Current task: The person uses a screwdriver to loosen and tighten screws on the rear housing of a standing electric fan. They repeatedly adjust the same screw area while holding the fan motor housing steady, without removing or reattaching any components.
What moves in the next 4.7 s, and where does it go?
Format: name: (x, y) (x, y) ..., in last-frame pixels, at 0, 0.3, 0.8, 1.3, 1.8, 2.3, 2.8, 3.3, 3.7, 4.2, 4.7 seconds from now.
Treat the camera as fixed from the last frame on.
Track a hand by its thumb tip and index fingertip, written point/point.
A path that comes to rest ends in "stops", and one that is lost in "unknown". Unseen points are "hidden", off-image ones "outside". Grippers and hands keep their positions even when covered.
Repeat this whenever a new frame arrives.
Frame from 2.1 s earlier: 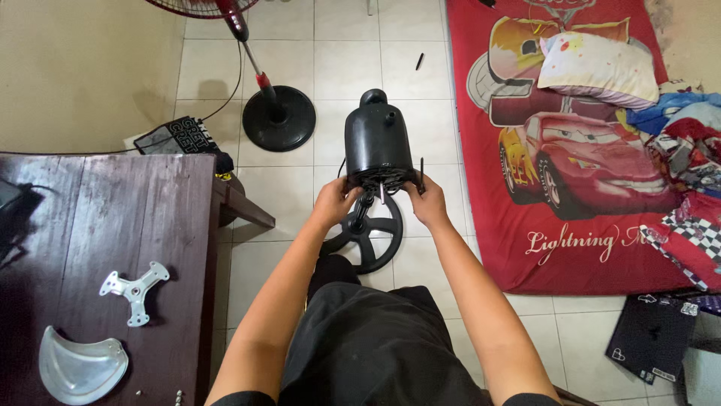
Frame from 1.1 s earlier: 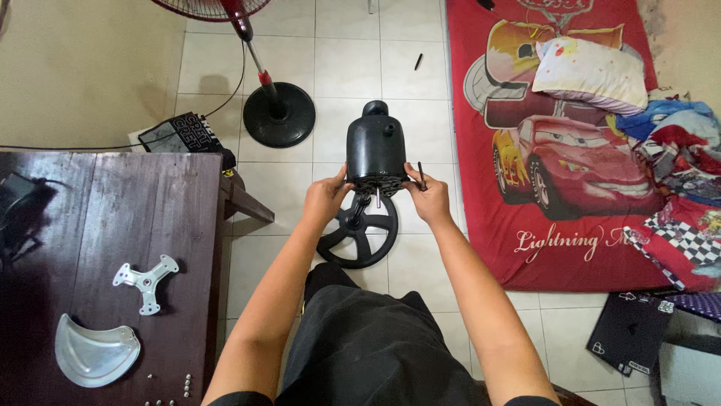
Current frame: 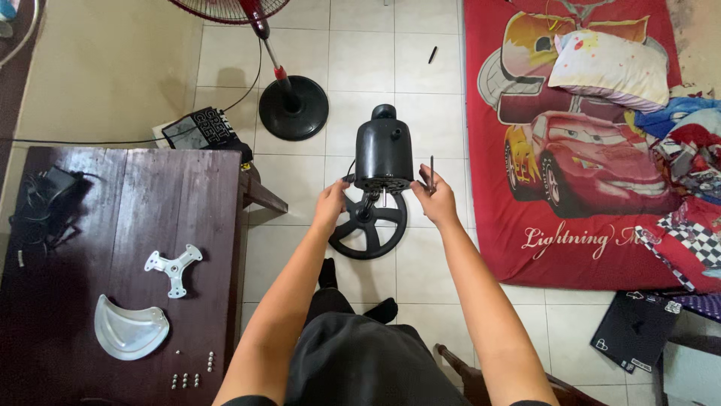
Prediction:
screwdriver with yellow and black handle: (431, 177) (427, 177) (428, 177) (421, 172) (424, 175) (432, 182) (392, 243) (367, 236) (367, 231) (370, 226) (369, 219)
left hand: (340, 181)/(350, 187) (366, 164)/(358, 174) (369, 163)/(364, 177) (371, 172)/(361, 184) (370, 170)/(363, 186) (347, 182)/(361, 188) (344, 215)/(348, 209) (352, 205)/(357, 205) (354, 207)/(359, 206) (360, 207)/(366, 206) (363, 201)/(366, 200)
right hand: (412, 182)/(422, 164) (402, 191)/(412, 167) (405, 196)/(411, 178) (401, 192)/(413, 164) (403, 192)/(410, 178) (415, 190)/(420, 177) (390, 253)/(385, 252) (370, 248)/(367, 233) (369, 244)/(367, 230) (370, 235)/(368, 223) (366, 227)/(365, 218)

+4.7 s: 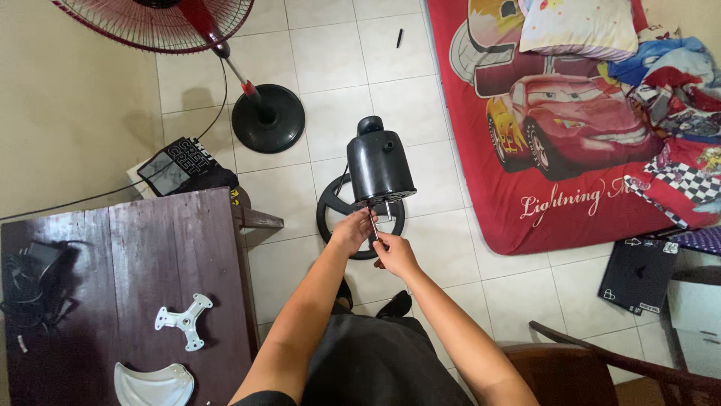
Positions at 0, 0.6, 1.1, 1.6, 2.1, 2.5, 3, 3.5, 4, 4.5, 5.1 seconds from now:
left hand: (364, 212)/(367, 210) (365, 208)/(367, 209) (367, 209)/(368, 209) (363, 208)/(365, 209) (368, 215)/(371, 217) (348, 195)/(355, 195) (385, 211)/(366, 144) (368, 210)/(369, 134) (372, 206)/(369, 136) stops
right hand: (375, 243)/(372, 233) (375, 238)/(372, 232) (375, 239)/(377, 236) (378, 236)/(375, 236) (374, 238)/(373, 241) (365, 244)/(373, 242) (370, 242)/(377, 242) (374, 242)/(385, 243) (377, 237)/(374, 243) (381, 241)/(385, 242) (379, 240)/(382, 242)

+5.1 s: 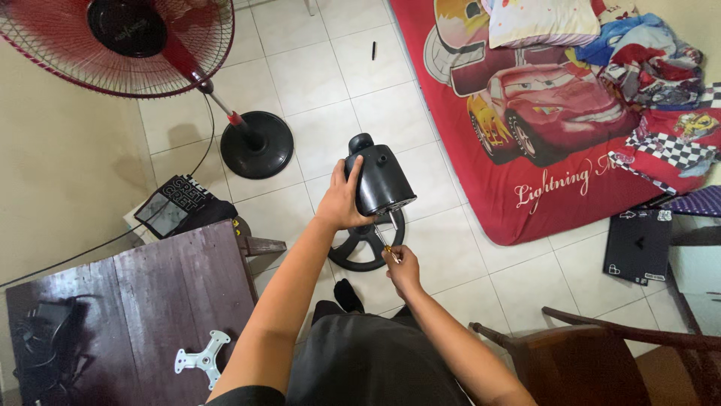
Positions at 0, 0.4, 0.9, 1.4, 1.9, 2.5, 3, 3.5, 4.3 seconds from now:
right hand: (383, 252)/(387, 253) (388, 247)/(380, 255) (385, 242)/(386, 241) (386, 248)/(393, 245) (381, 250)/(388, 243) (386, 242)/(380, 248) (380, 241)/(382, 240) stops

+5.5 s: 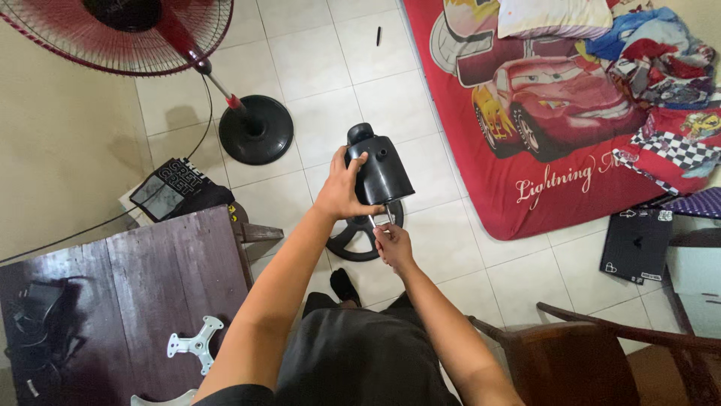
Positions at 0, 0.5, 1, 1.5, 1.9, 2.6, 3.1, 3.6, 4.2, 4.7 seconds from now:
black fan motor housing on stand: (379, 168) (378, 168) (378, 170) (376, 172) (376, 172) (377, 169) (372, 158) (376, 159) (372, 159) (354, 159)
screwdriver with yellow and black handle: (376, 230) (382, 236) (425, 213) (414, 183) (422, 183) (425, 174) (418, 171) (422, 164) (425, 168) (358, 276)
left hand: (381, 213)/(363, 155) (381, 212)/(362, 155) (380, 212)/(362, 153) (388, 214)/(369, 167) (387, 216)/(368, 173) (395, 211)/(371, 174) (376, 216)/(356, 195) (382, 202)/(367, 191) (378, 208)/(366, 201) (329, 316)/(321, 309)
right hand: (376, 230)/(375, 234) (378, 228)/(377, 231) (424, 214)/(424, 222) (405, 196)/(403, 166) (408, 196)/(406, 175) (413, 186)/(406, 167) (408, 188)/(410, 163) (411, 192)/(409, 148) (416, 190)/(412, 151) (349, 280)/(347, 280)

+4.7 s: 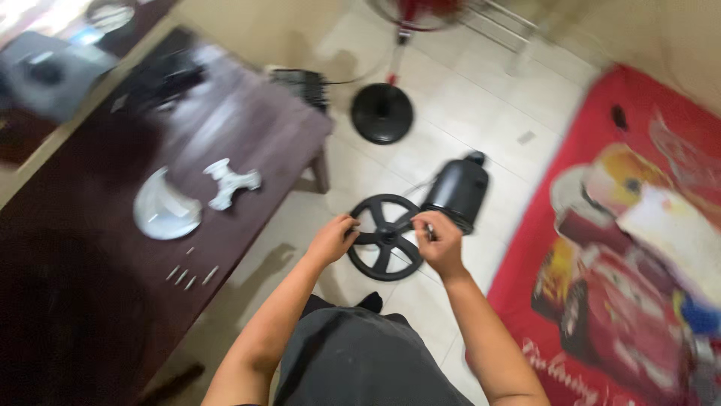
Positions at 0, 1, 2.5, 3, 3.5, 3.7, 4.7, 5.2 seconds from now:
screwdriver with yellow and black handle: (426, 227) (231, 174) (434, 280) (455, 295) (450, 268) (450, 262) (468, 245) (466, 245)
small silver screw: (189, 250) hidden hidden (457, 266) (455, 243) (455, 239) hidden hidden
left hand: (355, 235)/(356, 226) (206, 206)/(202, 200) (417, 274)/(417, 270) (449, 256)/(453, 261) (446, 237)/(450, 243) (448, 234)/(451, 241) (467, 230)/(466, 233) (463, 228)/(462, 228)
right hand: (418, 221)/(417, 219) (235, 182)/(239, 177) (426, 287)/(422, 286) (445, 305)/(448, 292) (442, 272)/(449, 264) (443, 265)/(449, 258) (461, 245)/(457, 246) (460, 245)/(457, 250)

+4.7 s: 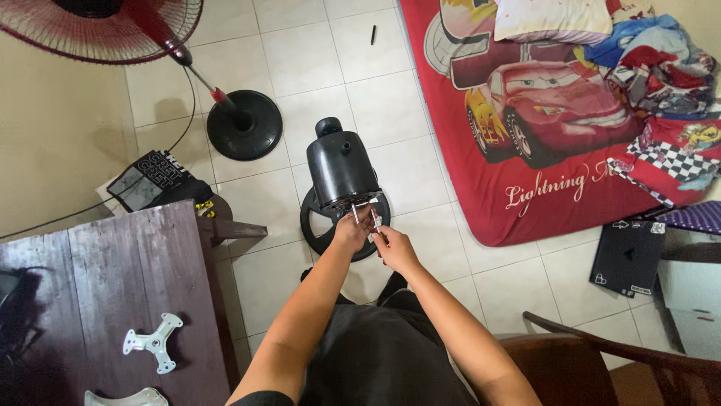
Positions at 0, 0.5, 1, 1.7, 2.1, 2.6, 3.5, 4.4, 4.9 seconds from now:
screwdriver with yellow and black handle: (377, 227) (377, 224) (377, 225) (377, 226) (377, 228) (379, 233) (399, 213) (380, 162) (372, 161)
right hand: (372, 236)/(372, 235) (374, 230)/(377, 234) (376, 230)/(376, 236) (376, 233)/(375, 235) (377, 235)/(376, 236) (379, 239)/(380, 238) (392, 218)/(396, 219) (371, 197)/(366, 138) (381, 211)/(362, 127)

